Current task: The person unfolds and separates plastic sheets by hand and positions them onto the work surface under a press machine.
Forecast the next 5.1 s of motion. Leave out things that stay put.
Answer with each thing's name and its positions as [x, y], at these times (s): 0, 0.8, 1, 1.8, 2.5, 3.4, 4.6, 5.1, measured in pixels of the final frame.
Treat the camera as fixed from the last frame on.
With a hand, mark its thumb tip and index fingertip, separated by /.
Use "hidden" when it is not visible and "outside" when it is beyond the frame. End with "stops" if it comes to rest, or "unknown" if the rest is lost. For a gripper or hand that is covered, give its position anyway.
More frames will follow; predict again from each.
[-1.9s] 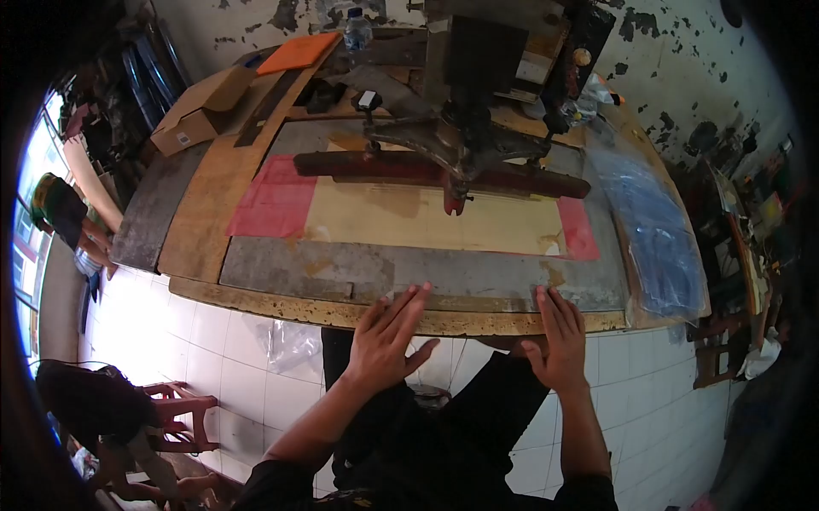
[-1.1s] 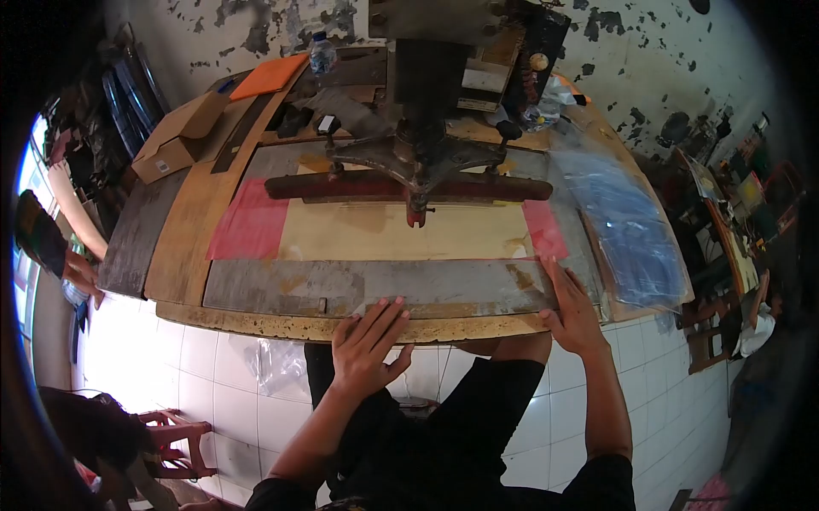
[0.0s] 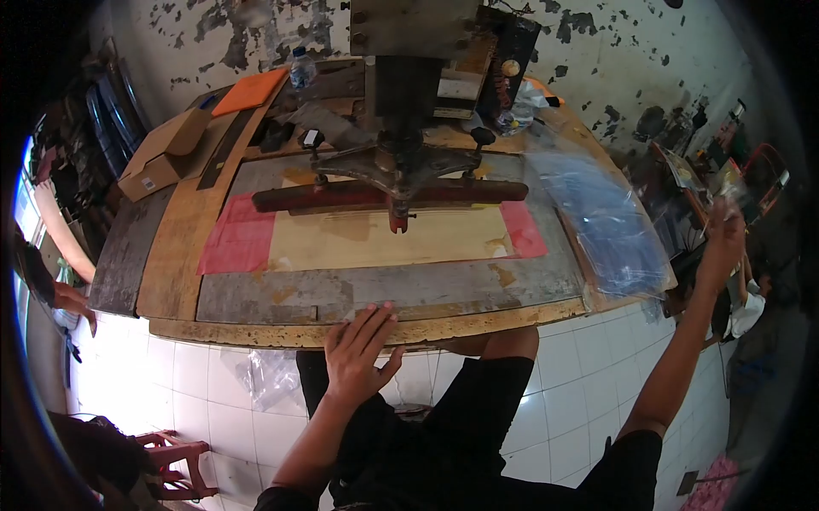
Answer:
clear plastic sheet: [653, 230] [637, 319] [637, 357] [520, 348] [465, 334] [407, 370] [473, 374] [456, 387]
left hand: [398, 346]/[394, 319] [531, 391]/[538, 360] [530, 413]/[541, 389] [371, 325]/[368, 319] [341, 313]/[346, 319] [312, 312]/[311, 351] [422, 360]/[433, 362] [448, 366]/[457, 354]

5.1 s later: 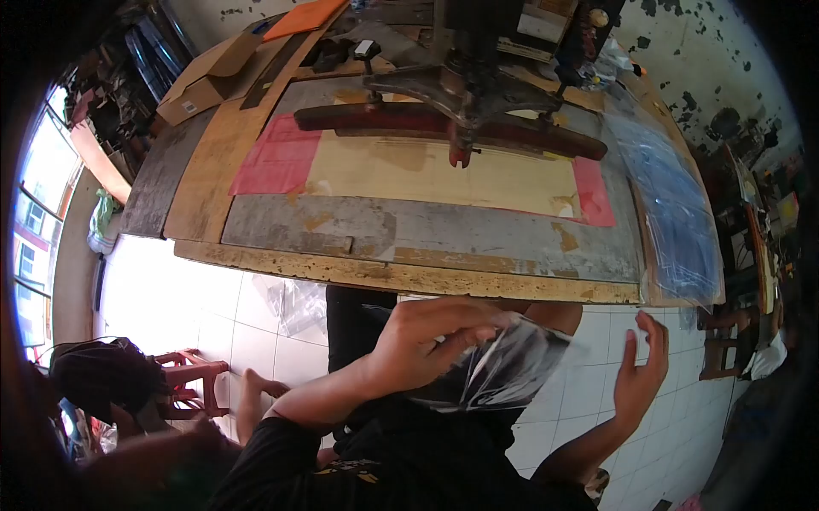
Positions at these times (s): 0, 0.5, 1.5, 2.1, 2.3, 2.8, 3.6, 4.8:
clear plastic sheet: [493, 364] [468, 351] [465, 394] [464, 393] [465, 390] [446, 371] [437, 349] [455, 253]
left hand: [489, 338]/[503, 325] [453, 297]/[459, 281] [464, 334]/[470, 306] [447, 354]/[464, 309] [435, 358]/[444, 307] [373, 333]/[372, 326] [344, 297]/[338, 279] [363, 187]/[375, 164]
right hand: [617, 339]/[628, 318] [481, 371]/[494, 337] [473, 335]/[475, 292] [473, 325]/[468, 302] [486, 311]/[481, 294] [523, 287]/[515, 279] [555, 251]/[546, 256] [543, 189]/[536, 178]

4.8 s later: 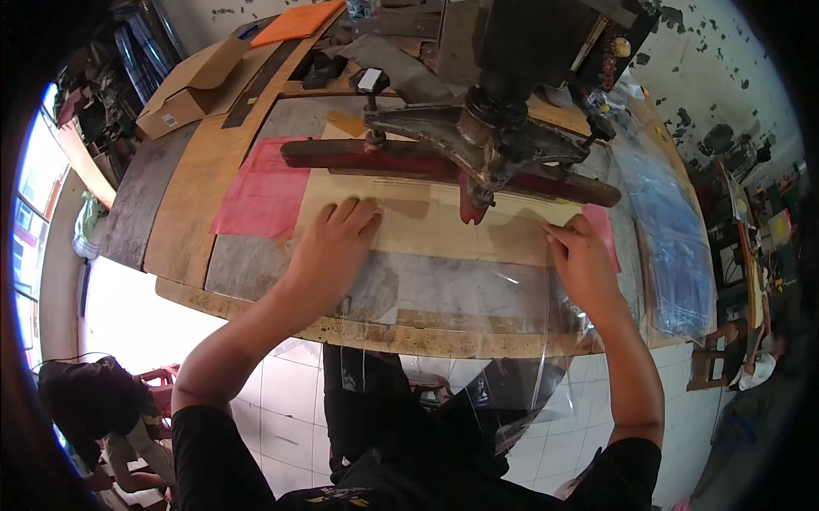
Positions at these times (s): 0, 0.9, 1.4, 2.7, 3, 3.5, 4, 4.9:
clear plastic sheet: [461, 313] [468, 288] [454, 276] [455, 311] stops
left hand: [360, 238]/[374, 211] [380, 240]/[382, 200] [380, 236]/[381, 195] [342, 283]/[342, 257] [325, 284]/[323, 269] [314, 283]/[313, 283] [312, 284]/[313, 287] [313, 284]/[310, 291]
right hand: [554, 241]/[548, 227] [559, 229]/[550, 213] [558, 229]/[548, 209] [610, 283]/[609, 265] [633, 279]/[628, 262] [635, 284]/[629, 270] [639, 288]/[631, 272] [632, 288]/[627, 300]

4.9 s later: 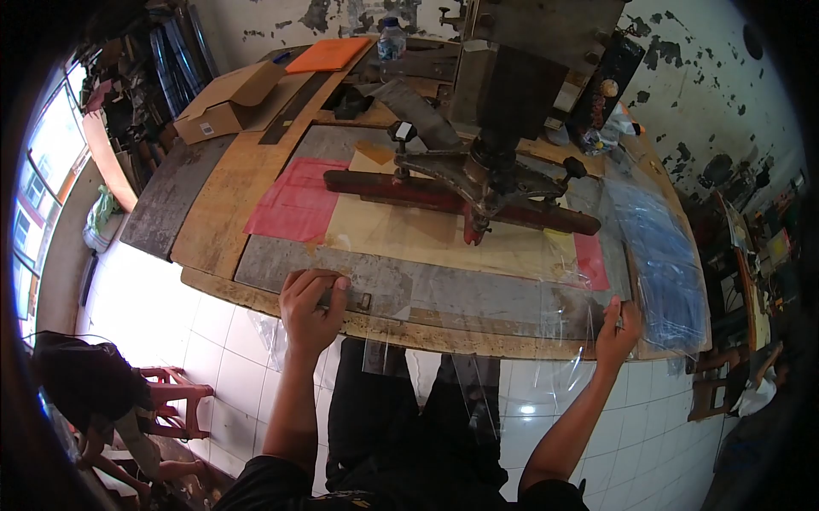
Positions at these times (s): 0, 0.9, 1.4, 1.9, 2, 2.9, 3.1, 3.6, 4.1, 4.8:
clear plastic sheet: [458, 313] [458, 312] [458, 311] [457, 310] [456, 311] [461, 318] [459, 318] [463, 326] [495, 330] [482, 341]
left hand: [341, 279]/[339, 285] [341, 280]/[339, 284] [341, 279]/[339, 284] [340, 279]/[339, 284] [340, 280]/[339, 285] [340, 288]/[334, 291] [340, 292]/[337, 295] [341, 294]/[338, 297] [500, 402]/[510, 378] [503, 397]/[499, 364]
right hand: [615, 299]/[612, 311] [614, 297]/[612, 311] [615, 297]/[612, 309] [615, 296]/[613, 311] [616, 297]/[614, 313] [615, 297]/[607, 303] [598, 298]/[595, 286] [584, 308]/[591, 285] [593, 388]/[600, 365] [577, 408]/[591, 379]

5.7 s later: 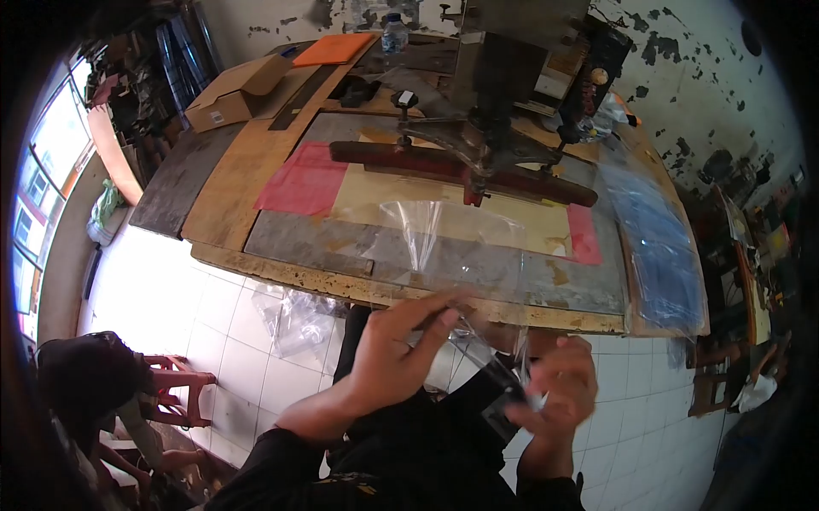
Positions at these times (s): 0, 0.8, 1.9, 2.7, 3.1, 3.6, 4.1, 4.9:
clear plastic sheet: [454, 300] [437, 354] [457, 366] [465, 373] [469, 379] [474, 375] [473, 373] [466, 340]
left hand: [454, 320]/[463, 292] [349, 372]/[341, 364] [448, 359]/[452, 340] [466, 325]/[464, 309] [469, 323]/[470, 303] [458, 327]/[439, 319] [459, 322]/[443, 313] [394, 284]/[397, 279]
right hand: [500, 409]/[528, 388] outside/[544, 456] [451, 394]/[458, 298] [468, 337]/[478, 301] [478, 323]/[483, 300] [497, 306]/[496, 294] [501, 300]/[498, 291] [571, 276]/[569, 275]

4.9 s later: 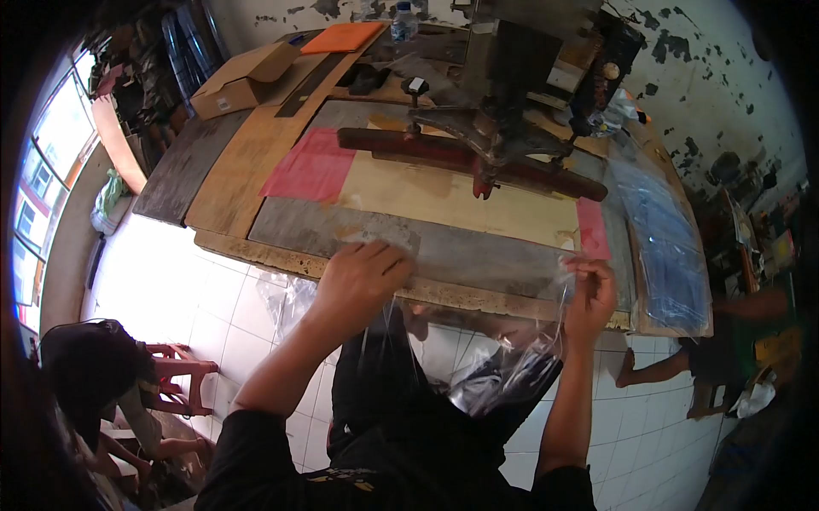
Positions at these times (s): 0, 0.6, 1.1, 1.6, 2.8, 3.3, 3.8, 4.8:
clear plastic sheet: [473, 332] [471, 336] [473, 319] [474, 319] [475, 346] [477, 347] [466, 274] [468, 265]
left hand: [401, 273]/[404, 268] [394, 252]/[390, 219] [404, 247]/[403, 215] [401, 242]/[404, 217] [384, 294]/[386, 296] [371, 271]/[369, 269] [400, 183]/[398, 177] [395, 195]/[402, 184]
right hand: [580, 270]/[578, 269] [574, 260]/[568, 263] [572, 253]/[568, 254] [569, 256]/[569, 252] [567, 310]/[565, 307] [587, 298]/[588, 294] [543, 208]/[550, 205] [550, 220]/[544, 209]

